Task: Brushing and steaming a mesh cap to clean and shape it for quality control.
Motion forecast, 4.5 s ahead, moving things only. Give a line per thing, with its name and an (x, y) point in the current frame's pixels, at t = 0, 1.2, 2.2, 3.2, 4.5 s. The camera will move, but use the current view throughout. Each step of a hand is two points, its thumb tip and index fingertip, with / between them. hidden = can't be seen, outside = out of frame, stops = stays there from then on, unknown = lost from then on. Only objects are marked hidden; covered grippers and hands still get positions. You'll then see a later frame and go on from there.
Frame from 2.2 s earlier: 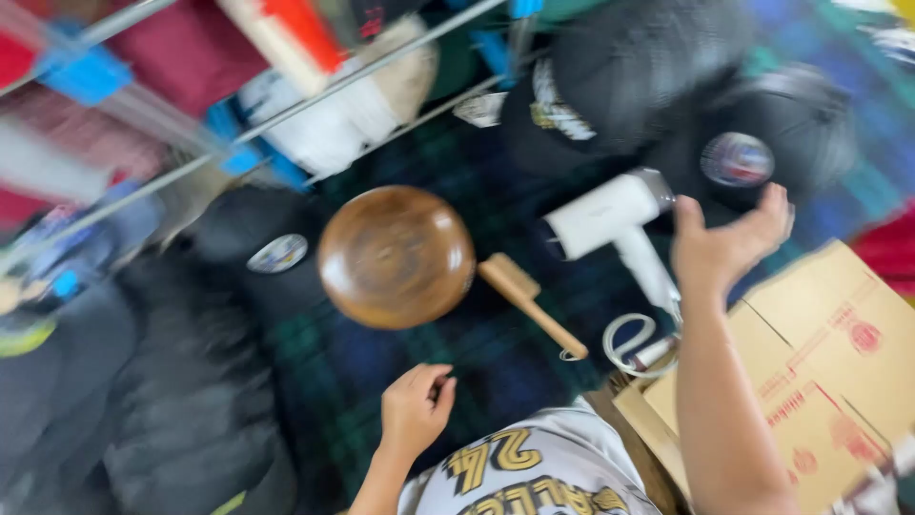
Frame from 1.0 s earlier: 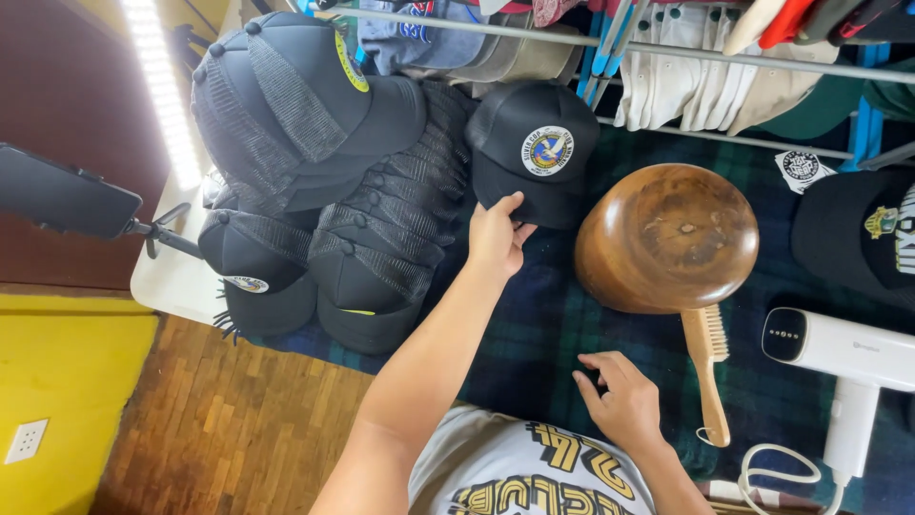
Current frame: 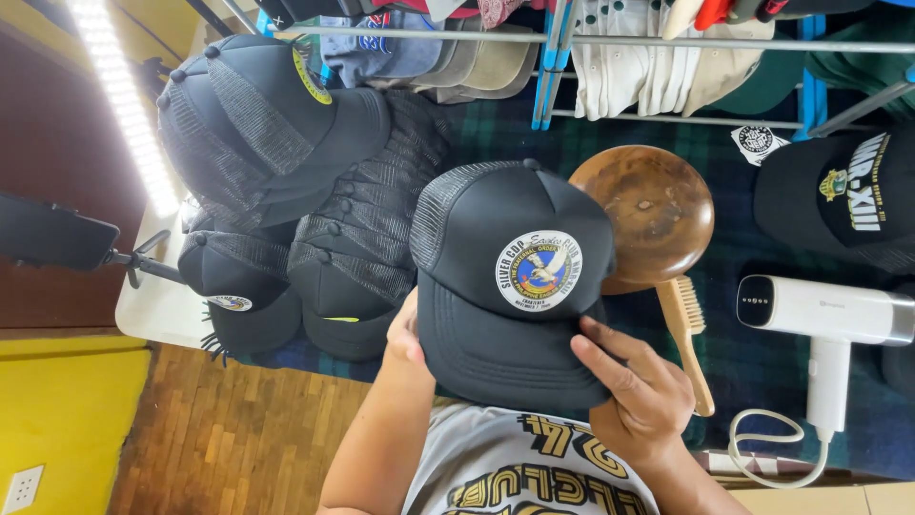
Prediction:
black mesh cap with round eagle patch: (515, 279) (545, 299) (546, 297) (545, 296) (558, 305)
left hand: (430, 361)/(478, 266) (559, 343)/(573, 326) (549, 331)/(528, 332) (550, 336)/(532, 309) (541, 334)/(527, 352)
right hand: (623, 389)/(579, 341) (583, 332)/(571, 342) (585, 311)/(575, 310) (550, 324)/(543, 326) (549, 348)/(552, 339)

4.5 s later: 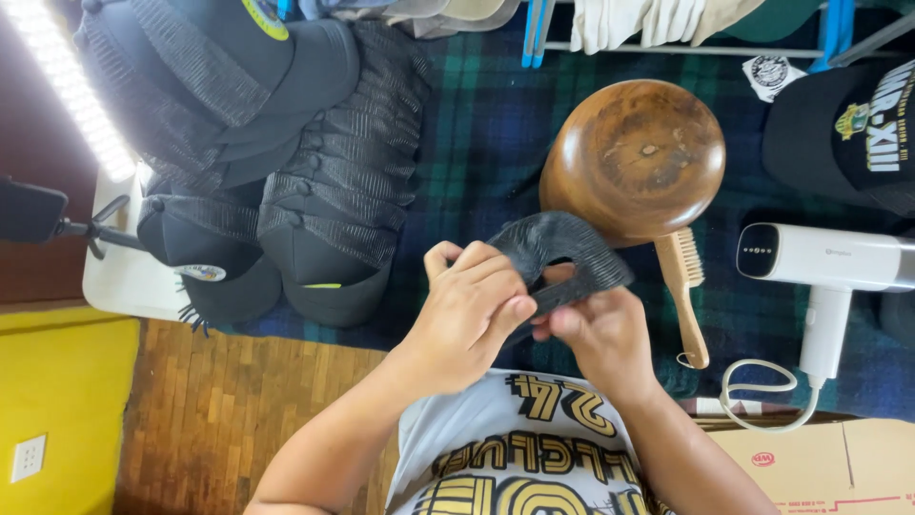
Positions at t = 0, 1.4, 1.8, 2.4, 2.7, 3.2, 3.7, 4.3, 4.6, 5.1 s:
black mesh cap with round eagle patch: (550, 265) (637, 175) (648, 178) (633, 187) (631, 187) (629, 189) (618, 186) stops
wooden bristle brush: (683, 292) (683, 292) (683, 292) (683, 292) (683, 292) (683, 292) (691, 274) (697, 285) (678, 303) (587, 266)
left hand: (532, 299)/(517, 317) (594, 213)/(558, 59) (608, 223)/(588, 51) (551, 140)/(610, 76) (553, 126)/(606, 88) (566, 117)/(596, 97) (528, 218)/(506, 180) (552, 271)/(546, 240) (545, 268)/(540, 242) (477, 253)/(539, 251)
right hand: (541, 310)/(545, 299) (714, 245)/(772, 162) (707, 214)/(761, 66) (733, 221)/(710, 108) (721, 225)/(705, 119) (722, 222)/(708, 119) (668, 292)/(731, 270) (695, 314)/(709, 300) (686, 333)/(691, 325) (602, 302)/(598, 271)

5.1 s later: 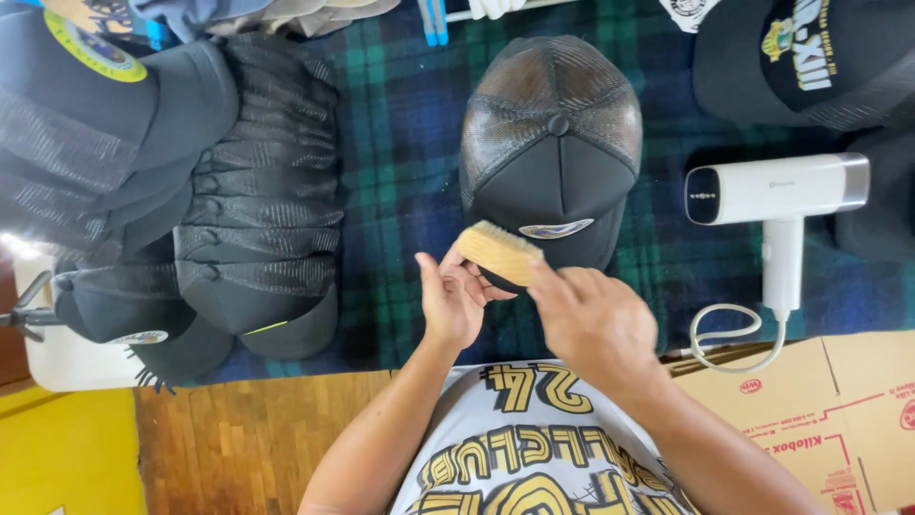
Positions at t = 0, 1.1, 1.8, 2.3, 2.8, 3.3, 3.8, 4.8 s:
wooden bristle brush: (518, 262) (709, 179) (595, 217) (713, 174) (671, 245) (692, 232) (654, 214) (654, 214)
white handheld steamer: (778, 202) (778, 202) (778, 202) (778, 202) (778, 202) (778, 202) (778, 202) (844, 219)
left hand: (420, 258)/(484, 241) (497, 265)/(500, 245) (496, 265)/(497, 240) (496, 263)/(499, 245) (497, 264)/(499, 246) (472, 245)/(463, 217) (508, 42)/(547, 41) (508, 45)/(540, 55)
right hand: (543, 294)/(532, 263) (690, 222)/(706, 196) (547, 246)/(540, 221) (691, 216)/(711, 186) (658, 273)/(668, 256) (649, 271)/(649, 249) (615, 224)/(613, 215) (765, 282)/(789, 252)

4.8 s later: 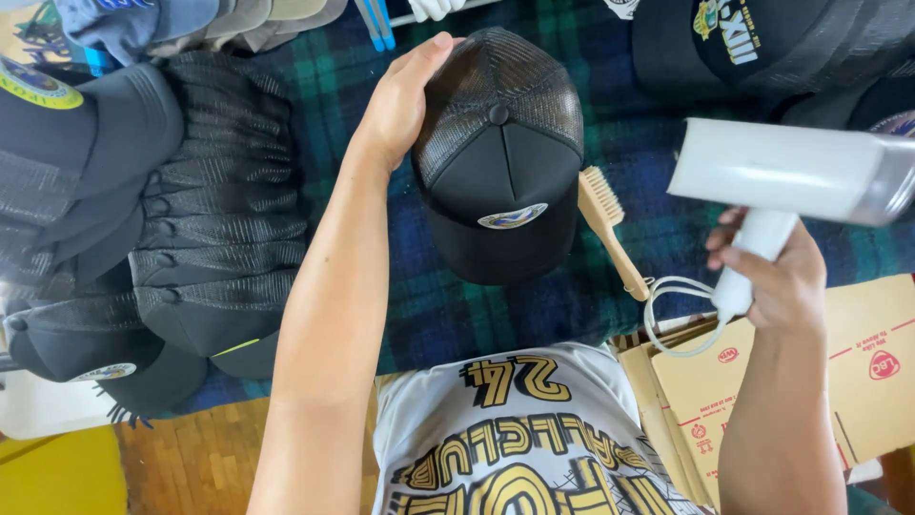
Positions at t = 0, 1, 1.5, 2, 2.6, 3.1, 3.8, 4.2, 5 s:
white handheld steamer: (783, 183) (658, 235) (617, 279) (653, 243) (492, 317) (416, 297) (606, 286) (658, 230) (663, 219)
left hand: (442, 42)/(478, 51) (412, 64)/(465, 44) (403, 63)/(460, 53) (413, 72)/(453, 54) (416, 71)/(452, 56) stops
right hand: (719, 251)/(737, 220) (621, 269)/(626, 252) (590, 314)/(617, 266) (616, 278)/(653, 229) (513, 364)/(533, 316) (457, 338)/(471, 303) (596, 334)/(612, 315) (651, 257)/(648, 230) (636, 276)/(676, 196)

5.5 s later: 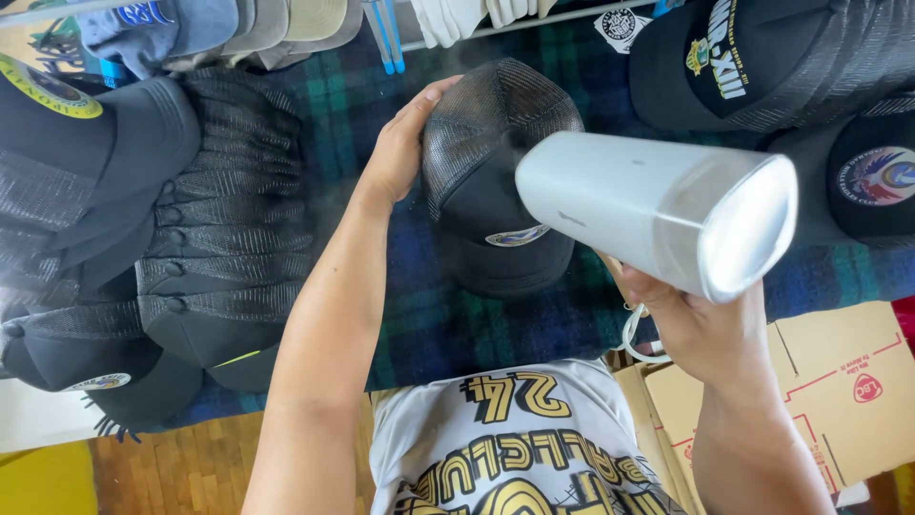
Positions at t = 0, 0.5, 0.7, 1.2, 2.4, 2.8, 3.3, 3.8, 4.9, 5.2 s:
white handheld steamer: (655, 215) (666, 243) (633, 282) (447, 322) (628, 210) (682, 244) (657, 258) (603, 306) (682, 266) (733, 224)
left hand: (433, 89)/(465, 81) (433, 90)/(463, 82) (431, 94)/(462, 84) (432, 92)/(466, 85) (429, 91)/(460, 86) (432, 95)/(460, 88) (430, 94)/(459, 86) (432, 93)/(459, 86) (396, 213)/(406, 197) (437, 254)/(458, 248)
right hand: (630, 268)/(636, 233) (656, 270)/(641, 273) (625, 323)/(618, 330) (495, 356)/(501, 329) (609, 268)/(637, 269) (668, 285)/(671, 235) (646, 288)/(634, 298) (611, 333)/(632, 307) (675, 305)/(662, 299) (707, 250)/(704, 252)

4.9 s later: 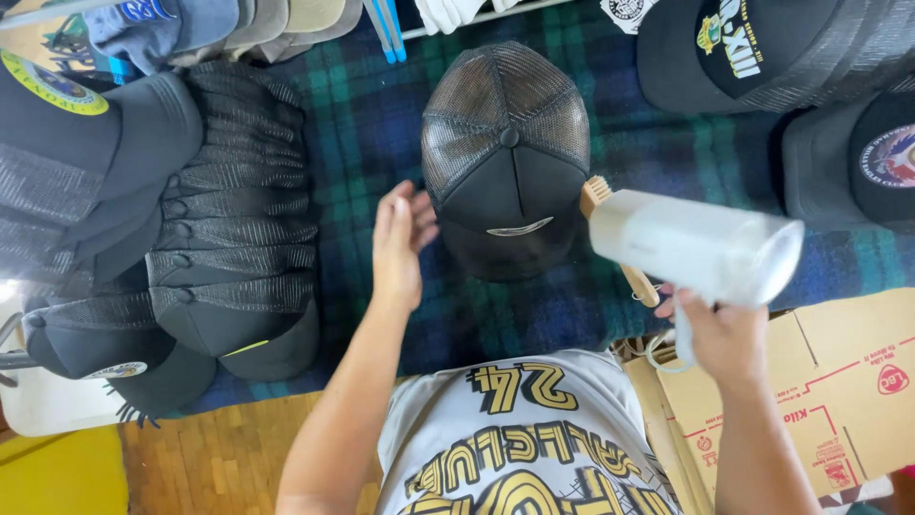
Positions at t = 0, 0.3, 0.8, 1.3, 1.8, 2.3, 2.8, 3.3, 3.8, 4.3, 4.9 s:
black mesh cap with round eagle patch: (506, 160) (508, 161) (507, 163) (514, 167) (525, 146) (519, 150) (515, 144) (509, 137) (492, 120) (481, 111) (467, 177)
white handheld steamer: (692, 252) (746, 207) (734, 187) (730, 194) stops
left hand: (399, 202)/(410, 186) (440, 242)/(462, 236) (463, 254)/(465, 244) (461, 256)/(462, 236) (461, 236)/(468, 204) (484, 248)/(493, 215) (459, 245)/(466, 209) (444, 240)/(452, 202) (428, 222)/(437, 189) (449, 237)/(446, 199) (405, 257)/(326, 138)
right hand: (685, 292)/(672, 286) (719, 235)/(717, 238) (713, 210)/(711, 233) (599, 234)/(603, 202) (589, 227)/(589, 191) (573, 234)/(557, 203) (592, 227)/(579, 194) (587, 222)/(573, 186) (584, 221)/(571, 174) (569, 229)/(564, 174) (538, 266)/(560, 186)

